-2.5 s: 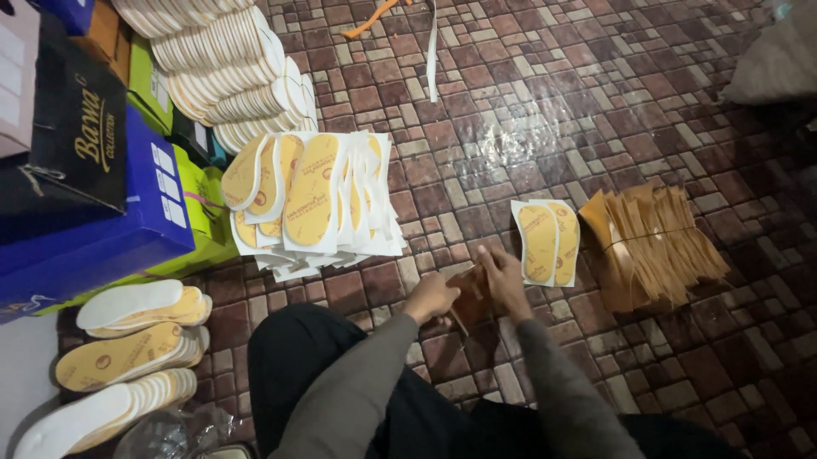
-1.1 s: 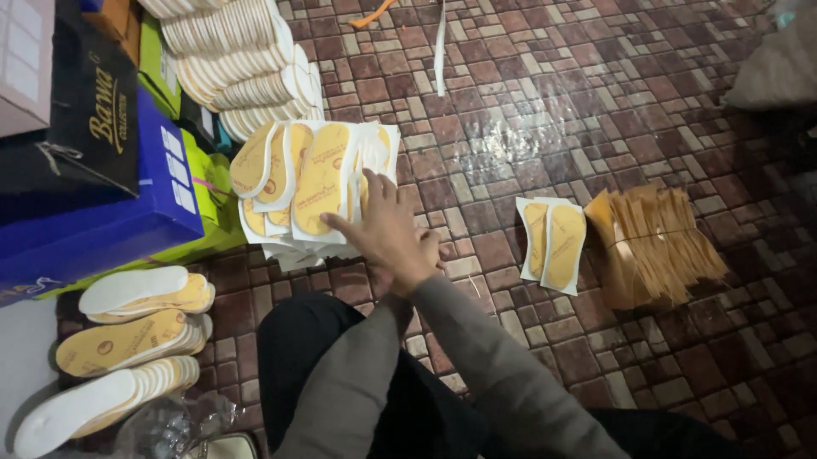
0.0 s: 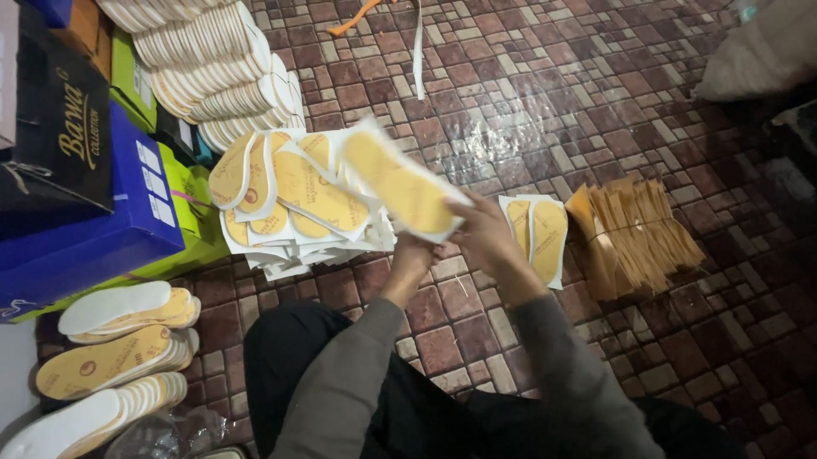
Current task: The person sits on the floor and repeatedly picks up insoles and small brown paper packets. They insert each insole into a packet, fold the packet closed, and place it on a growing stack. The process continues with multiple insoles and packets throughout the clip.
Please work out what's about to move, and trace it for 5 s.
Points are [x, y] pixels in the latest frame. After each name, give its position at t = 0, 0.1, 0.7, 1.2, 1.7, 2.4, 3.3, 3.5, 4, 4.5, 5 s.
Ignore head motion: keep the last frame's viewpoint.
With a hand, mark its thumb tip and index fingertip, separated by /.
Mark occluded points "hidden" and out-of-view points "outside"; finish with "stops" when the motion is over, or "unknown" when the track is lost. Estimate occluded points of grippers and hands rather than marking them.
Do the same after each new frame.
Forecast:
yellow insole with copper-brown covering sheet: [400, 182] [444, 183] [494, 243] [508, 281] [482, 251] [499, 274] [499, 276] [494, 284] [463, 275] [459, 286] [460, 298]
left hand: [435, 231]/[435, 226] [437, 230]/[426, 217] [471, 260]/[480, 237] [507, 285]/[491, 230] [488, 264]/[493, 245] [498, 286]/[505, 273] [491, 256]/[505, 264] [492, 284]/[496, 255] [459, 300]/[428, 272] [451, 301]/[450, 300] [444, 290]/[423, 277]
right hand: [451, 210]/[450, 193] [486, 218]/[484, 202] [539, 229]/[522, 226] [523, 230]/[530, 222] [513, 262]/[507, 259] [505, 250]/[524, 209] [496, 256]/[503, 236] [495, 263]/[494, 246] [499, 240]/[487, 260] [443, 239]/[449, 259] [438, 258]/[449, 276]

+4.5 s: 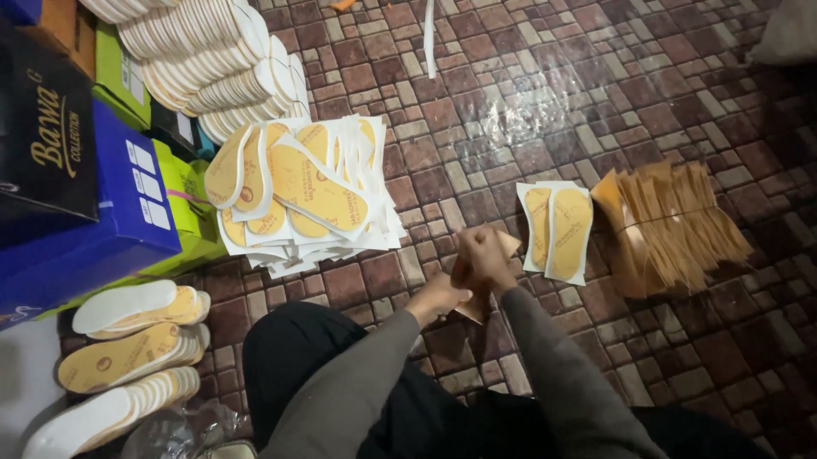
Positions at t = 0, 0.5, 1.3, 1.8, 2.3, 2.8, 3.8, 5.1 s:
yellow insole with copper-brown covering sheet: [477, 277] [479, 290] [475, 285] [516, 228] [496, 224] [514, 254] [510, 272] [523, 232]
left hand: [469, 293]/[468, 291] [462, 280]/[440, 266] [472, 280]/[461, 284] [488, 227]/[499, 228] [501, 231]/[492, 233] [517, 262]/[509, 247] [522, 263]/[525, 215] [503, 218]/[497, 208]
right hand: [460, 228]/[466, 251] [455, 250]/[467, 268] [478, 240]/[482, 254] [537, 219]/[546, 207] [520, 228]/[526, 221] [541, 227]/[538, 207] [519, 249]/[519, 252] [549, 250]/[557, 213]

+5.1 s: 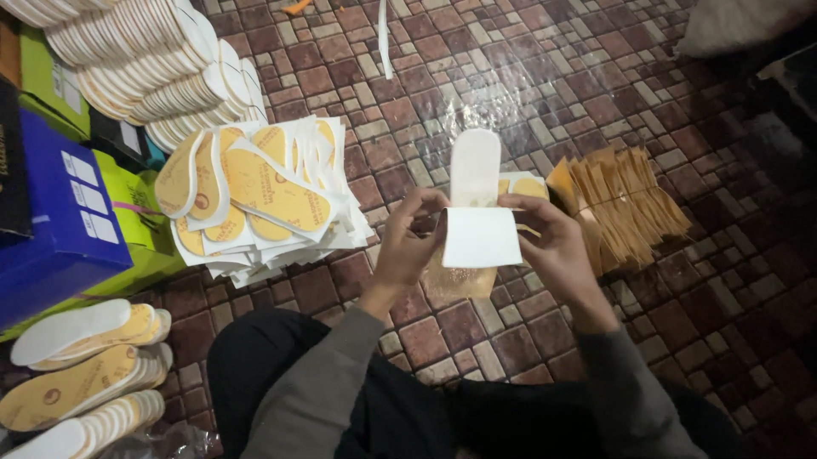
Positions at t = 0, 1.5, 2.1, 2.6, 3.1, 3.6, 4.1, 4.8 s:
yellow insole with copper-brown covering sheet: [475, 223] [474, 261] [473, 282] [449, 255] [422, 264] [441, 257] [436, 259] [512, 225]
left hand: [455, 211]/[448, 202] [473, 246]/[479, 216] [472, 271]/[468, 209] [421, 267]/[409, 260] [414, 275]/[399, 260] [410, 272]/[403, 264] [422, 262]/[408, 254] [420, 236]/[422, 233]
right hand: [500, 239]/[505, 203] [493, 238]/[489, 229] [491, 216]/[497, 204] [477, 233]/[485, 227] [428, 223]/[432, 242] [415, 241]/[420, 259] [440, 224]/[440, 225] [508, 223]/[536, 188]

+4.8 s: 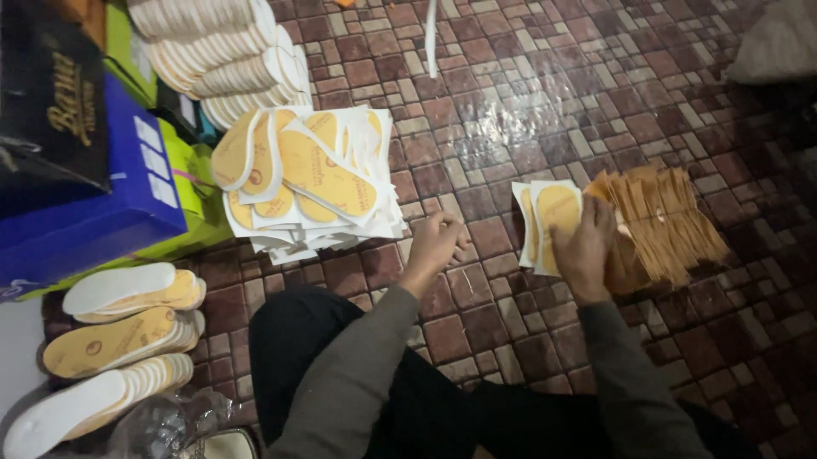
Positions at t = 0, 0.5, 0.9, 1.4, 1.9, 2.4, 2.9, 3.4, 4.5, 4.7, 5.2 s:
yellow insole with copper-brown covering sheet: [557, 224] [607, 207] stops
yellow insole with copper-brown covering sheet: [327, 172] [327, 172] [322, 161] [448, 190] [506, 262] [493, 231] [512, 263] [504, 255] [500, 265] [491, 272] [480, 278]
left hand: [461, 227]/[462, 226] [342, 194]/[307, 169] [346, 187]/[331, 167] [456, 208]/[453, 202] [511, 263]/[510, 222] [503, 248]/[507, 210] [518, 273]/[530, 271] [525, 264]/[529, 260] [507, 278]/[481, 256] [487, 290]/[465, 251] [475, 285]/[465, 295]
right hand: [546, 226]/[578, 193] [356, 200]/[361, 169] [363, 199]/[354, 170] [455, 266]/[457, 231] [537, 212]/[543, 203] [493, 271]/[494, 267] [539, 217]/[541, 203] [526, 226]/[535, 198] [542, 230]/[540, 214] [534, 230]/[521, 236] [483, 224]/[488, 248]

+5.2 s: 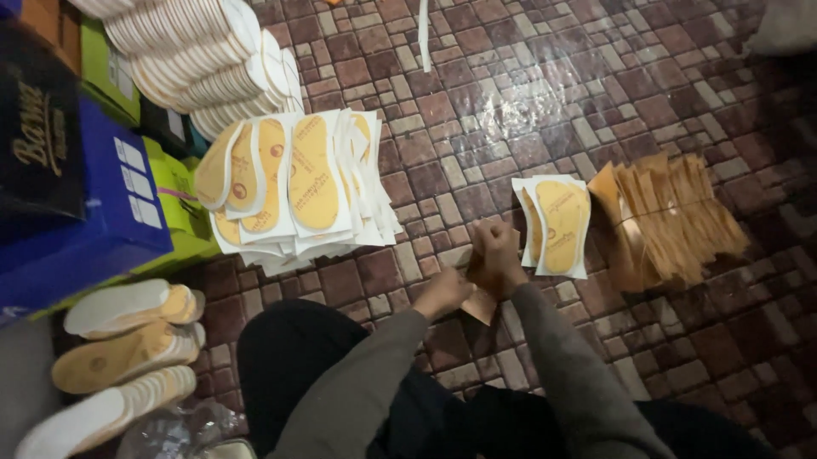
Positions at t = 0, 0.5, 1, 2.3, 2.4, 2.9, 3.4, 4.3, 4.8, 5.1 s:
yellow insole with copper-brown covering sheet: [483, 278] [488, 266] [491, 258] [493, 276] stops
left hand: [474, 287]/[465, 298] [461, 279]/[452, 292] [469, 271]/[461, 281] [488, 240]/[492, 235] [491, 244]/[492, 240] [485, 231]/[487, 229] [491, 234]/[497, 234] [482, 238]/[493, 240] stops
right hand: [478, 225]/[483, 251] [478, 240]/[483, 263] [545, 192]/[530, 204] [523, 223]/[516, 212] [521, 216]/[520, 203] [509, 229]/[516, 220] [513, 219]/[519, 212] [505, 230]/[504, 221] [512, 231]/[511, 216] [518, 222]/[519, 217]

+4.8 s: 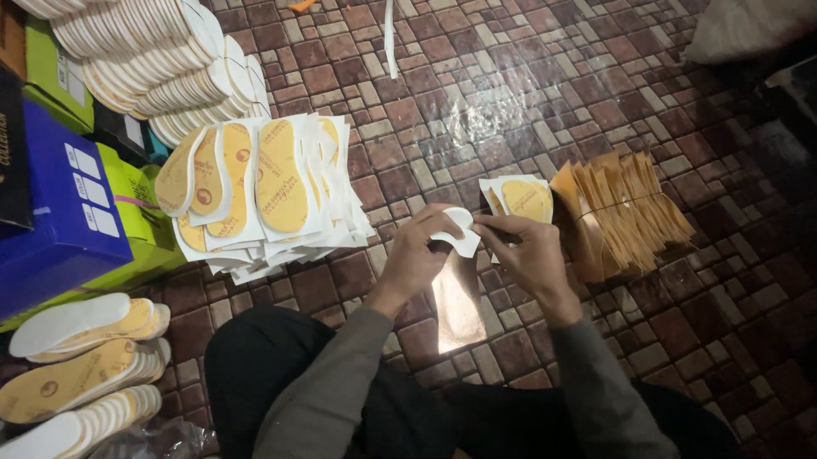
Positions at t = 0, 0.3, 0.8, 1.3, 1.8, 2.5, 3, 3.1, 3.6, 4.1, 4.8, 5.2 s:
yellow insole with copper-brown covering sheet: [457, 277] [460, 278] [459, 287] [449, 276] [437, 296] [441, 292] [469, 242] [489, 228] [481, 265] [479, 266] [476, 250] [489, 269]
left hand: [450, 239]/[460, 239] [451, 236]/[461, 236] [475, 251]/[465, 199] [463, 263]/[441, 232] [429, 295]/[427, 291] [443, 302]/[425, 286] [457, 234]/[458, 245] [445, 209]/[459, 228] [481, 264]/[477, 238] [481, 269]/[480, 244] [476, 251]/[476, 208] [492, 270]/[489, 219]
right hand: [477, 231]/[476, 216] [483, 223]/[484, 218] [506, 219]/[523, 192] [460, 235]/[470, 228] [428, 256]/[431, 272] [429, 252]/[436, 270] [494, 210]/[492, 214] [516, 204]/[512, 205] [494, 226]/[498, 219] [487, 233]/[488, 231] [465, 286]/[458, 279] [514, 216]/[515, 206]

